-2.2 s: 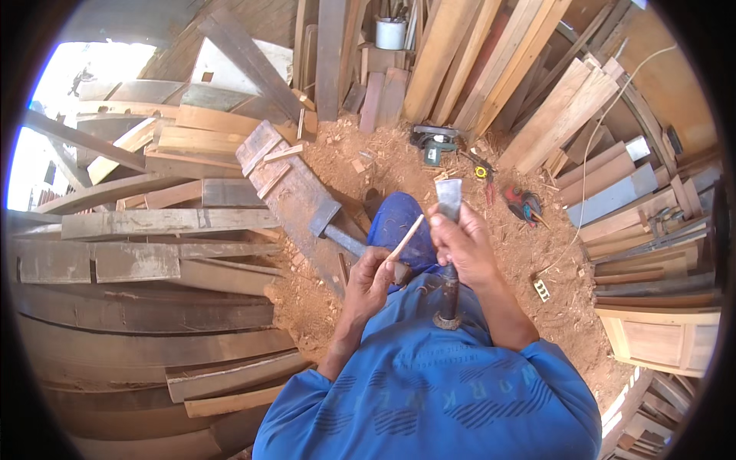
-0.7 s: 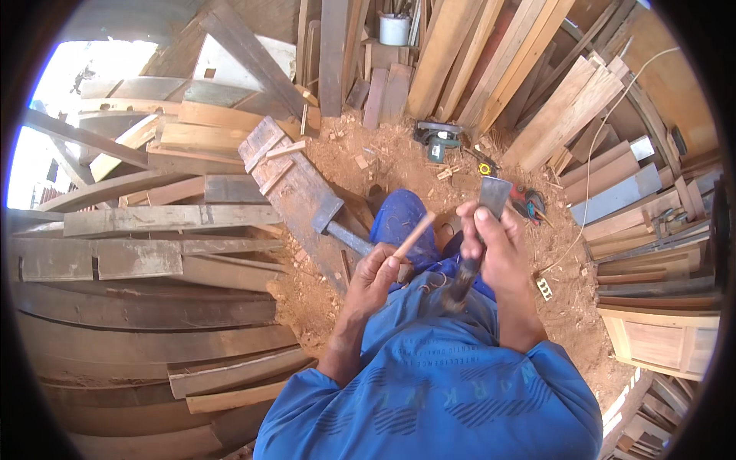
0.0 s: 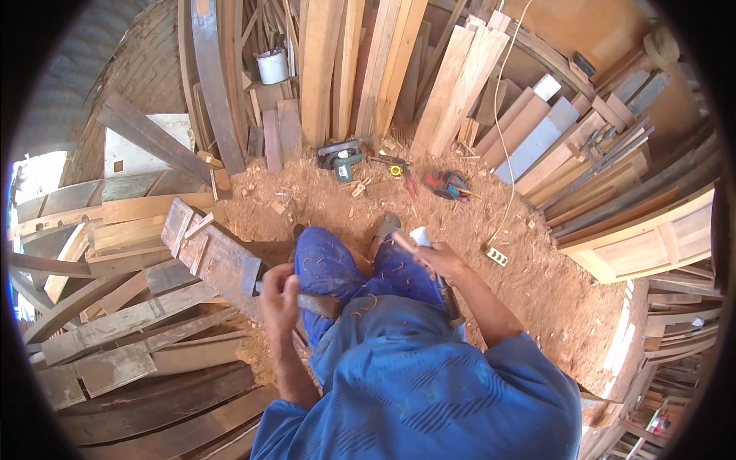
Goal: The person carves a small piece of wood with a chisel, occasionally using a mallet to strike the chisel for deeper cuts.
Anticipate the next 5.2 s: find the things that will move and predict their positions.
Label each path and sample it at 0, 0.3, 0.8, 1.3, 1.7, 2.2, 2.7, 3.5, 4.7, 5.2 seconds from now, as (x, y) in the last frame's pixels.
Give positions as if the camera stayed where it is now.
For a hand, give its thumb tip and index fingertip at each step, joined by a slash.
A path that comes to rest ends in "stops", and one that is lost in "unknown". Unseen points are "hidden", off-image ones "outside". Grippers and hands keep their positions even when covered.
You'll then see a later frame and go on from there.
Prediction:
steel chisel with dark handle: (438, 276) (460, 259) (462, 236) (414, 242) (335, 287) (338, 272) (316, 353) (346, 329) (338, 297) (325, 328)
thin wooden stick: (299, 338) (299, 338) (290, 322) (255, 316) (255, 298) (286, 288) (262, 286) hidden (296, 301) (270, 271)
left hand: (297, 278)/(291, 268) (263, 311)/(259, 311) (300, 328)/(290, 335) (266, 312)/(267, 303) (275, 291)/(270, 281) (291, 294)/(305, 294) (268, 290)/(285, 288) (348, 328)/(350, 327) (304, 309)/(320, 304) (276, 280)/(295, 289)
right hand: (414, 250)/(417, 260) (454, 233)/(456, 240) (456, 211)/(458, 219) (391, 217)/(394, 224) (305, 281)/(311, 282) (310, 246)/(309, 249) (289, 320)/(284, 327) (339, 285)/(334, 292) (305, 277)/(304, 272) (303, 284)/(293, 290)

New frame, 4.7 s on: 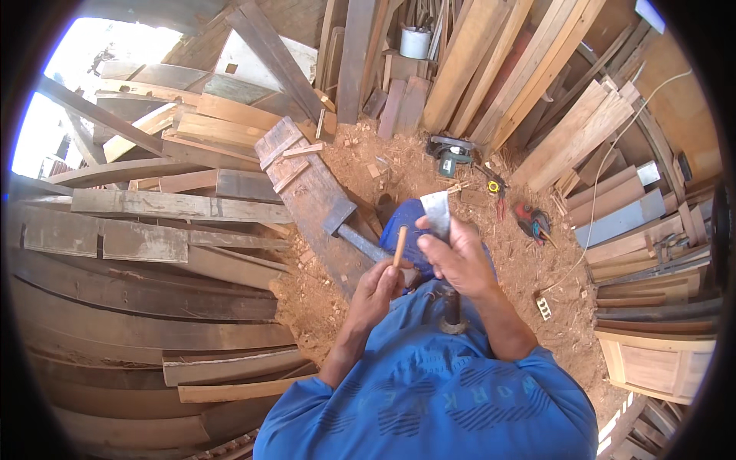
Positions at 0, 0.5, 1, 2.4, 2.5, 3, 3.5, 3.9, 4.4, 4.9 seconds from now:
steel chisel with dark handle: (445, 264) (417, 289) (417, 303) (401, 308) (405, 308) (436, 284) (397, 311) (404, 308) (436, 293) (406, 307)
thin wooden stick: (398, 253) (393, 213) (375, 235) (391, 226) (391, 236) (396, 271) (391, 209) (392, 221) (415, 285) (398, 215)
left hand: (394, 266)/(408, 268) (381, 227)/(394, 243) (367, 256)/(380, 268) (375, 244)/(390, 250) (376, 255)/(387, 265) (386, 283)/(395, 292) (371, 224)/(386, 239) (378, 246)/(391, 255) (398, 290)/(405, 301) (384, 239)/(389, 246)
right hand: (425, 233)/(422, 229) (417, 239)/(404, 241) (414, 258)/(406, 265) (393, 269)/(383, 276) (399, 268)/(389, 275) (445, 243)/(433, 247) (387, 270)/(379, 277) (397, 270)/(388, 276) (442, 256)/(430, 261) (397, 267)/(388, 273)

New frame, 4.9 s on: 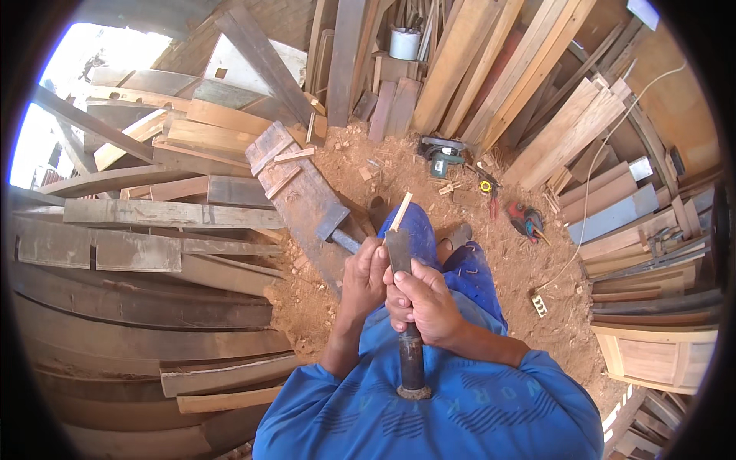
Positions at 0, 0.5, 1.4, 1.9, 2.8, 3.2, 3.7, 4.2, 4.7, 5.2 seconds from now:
steel chisel with dark handle: (407, 314) (399, 313) (431, 265) (415, 299) (407, 313) (408, 309) (442, 252) (421, 277) (423, 305) (396, 310)
thin wooden stick: (397, 221) (384, 223) (398, 264) (394, 234) (390, 228) (399, 236) (410, 247) (387, 225) (397, 263) (393, 217)
left hand: (384, 246)/(389, 252) (374, 251)/(378, 249) (385, 274)/(401, 293) (382, 246)/(396, 254) (379, 244)/(393, 244) (388, 280)/(391, 282) (405, 263)/(406, 263) (372, 243)/(391, 259) (379, 277)/(388, 295) (372, 234)/(386, 250)
right hand: (397, 274)/(389, 280) (392, 270)/(385, 277) (413, 241)/(407, 248) (414, 250)/(400, 253) (396, 270)/(387, 279) (409, 267)/(398, 274) (421, 226)/(426, 227) (428, 228)/(412, 228) (425, 266)/(411, 273) (386, 268)/(378, 279)

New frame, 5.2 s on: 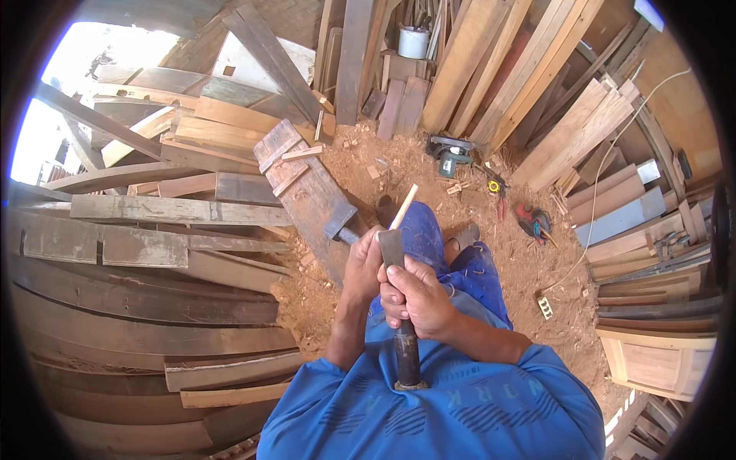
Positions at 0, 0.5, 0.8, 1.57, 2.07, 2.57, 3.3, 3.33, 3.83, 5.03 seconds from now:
steel chisel with dark handle: (401, 308) (423, 296) (397, 315) (396, 314) (426, 299) (443, 259) (417, 305) (424, 302) (439, 269) (409, 316)
thin wooden stick: (400, 215) (383, 251) (390, 212) (386, 211) (401, 237) (415, 262) (414, 259) (413, 259) (412, 257) (396, 239)
left hand: (379, 232)/(392, 249) (370, 270)/(382, 285) (369, 230)/(384, 241) (368, 229)/(381, 244) (398, 287)/(402, 299) (398, 262)/(418, 283) (390, 261)/(400, 274) (393, 269)/(402, 282) (404, 268)/(411, 275) (385, 248)/(397, 266)
right hand: (391, 267)/(383, 277) (423, 252)/(415, 260) (385, 276)/(378, 283) (387, 272)/(379, 283) (431, 262)/(419, 271) (429, 232)/(421, 232) (413, 269)/(403, 274) (422, 265)/(410, 271) (434, 234)/(425, 235) (401, 274)/(394, 280)

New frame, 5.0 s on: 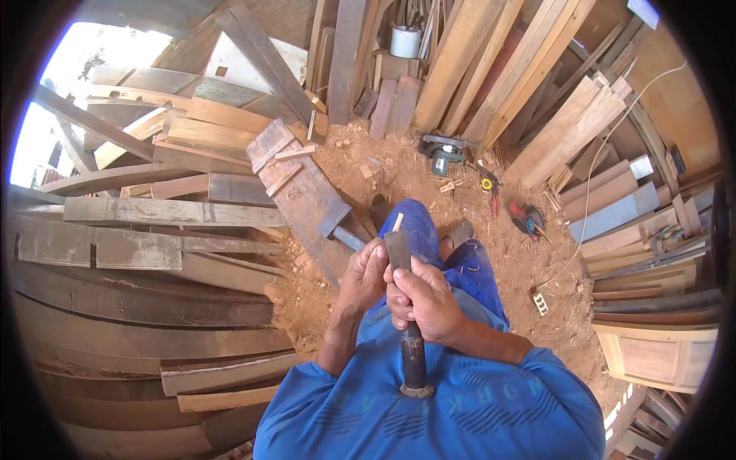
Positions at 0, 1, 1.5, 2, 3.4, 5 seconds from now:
steel chisel with dark handle: (408, 313) (443, 250) (410, 299) (410, 309) (405, 313) (413, 295)
thin wooden stick: (393, 236) (408, 244) (393, 197) (397, 214) (402, 214) (379, 214)
left hand: (382, 245)/(394, 263) (391, 258)/(404, 275) (377, 214)/(389, 227) (381, 236)/(392, 251) (381, 233)/(400, 249) (367, 238)/(384, 252)
right hand: (399, 270)/(392, 277) (437, 215)/(430, 215) (403, 250)/(393, 256) (404, 264)/(395, 273) (397, 267)/(388, 277) (409, 253)/(399, 259)

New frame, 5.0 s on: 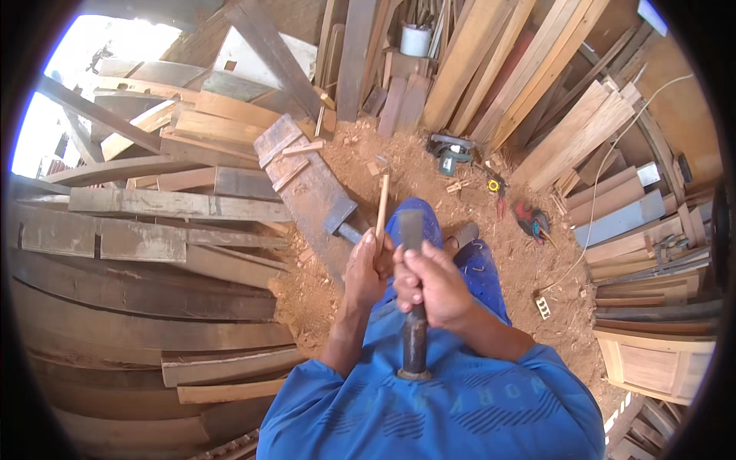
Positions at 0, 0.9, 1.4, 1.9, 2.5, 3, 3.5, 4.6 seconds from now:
steel chisel with dark handle: (414, 294) (449, 272) (443, 260) (417, 305) (422, 304) (425, 286) (426, 299) (452, 260)
thin wooden stick: (382, 212) (394, 274) (414, 243) (400, 247) (400, 249) (390, 224) (409, 260) (405, 259)
left hand: (369, 236)/(386, 250) (377, 290)/(394, 309) (402, 257)/(414, 271) (396, 267)/(402, 266) (398, 272)/(400, 272) (376, 237)/(393, 252) (396, 272)/(401, 282) (386, 264)/(407, 285)
right hand: (410, 252)/(401, 258) (449, 238)/(437, 242) (447, 218)/(432, 221) (417, 265)/(405, 275) (420, 264)/(411, 274) (429, 236)/(416, 243) (429, 258)/(419, 271) (441, 229)/(434, 235)

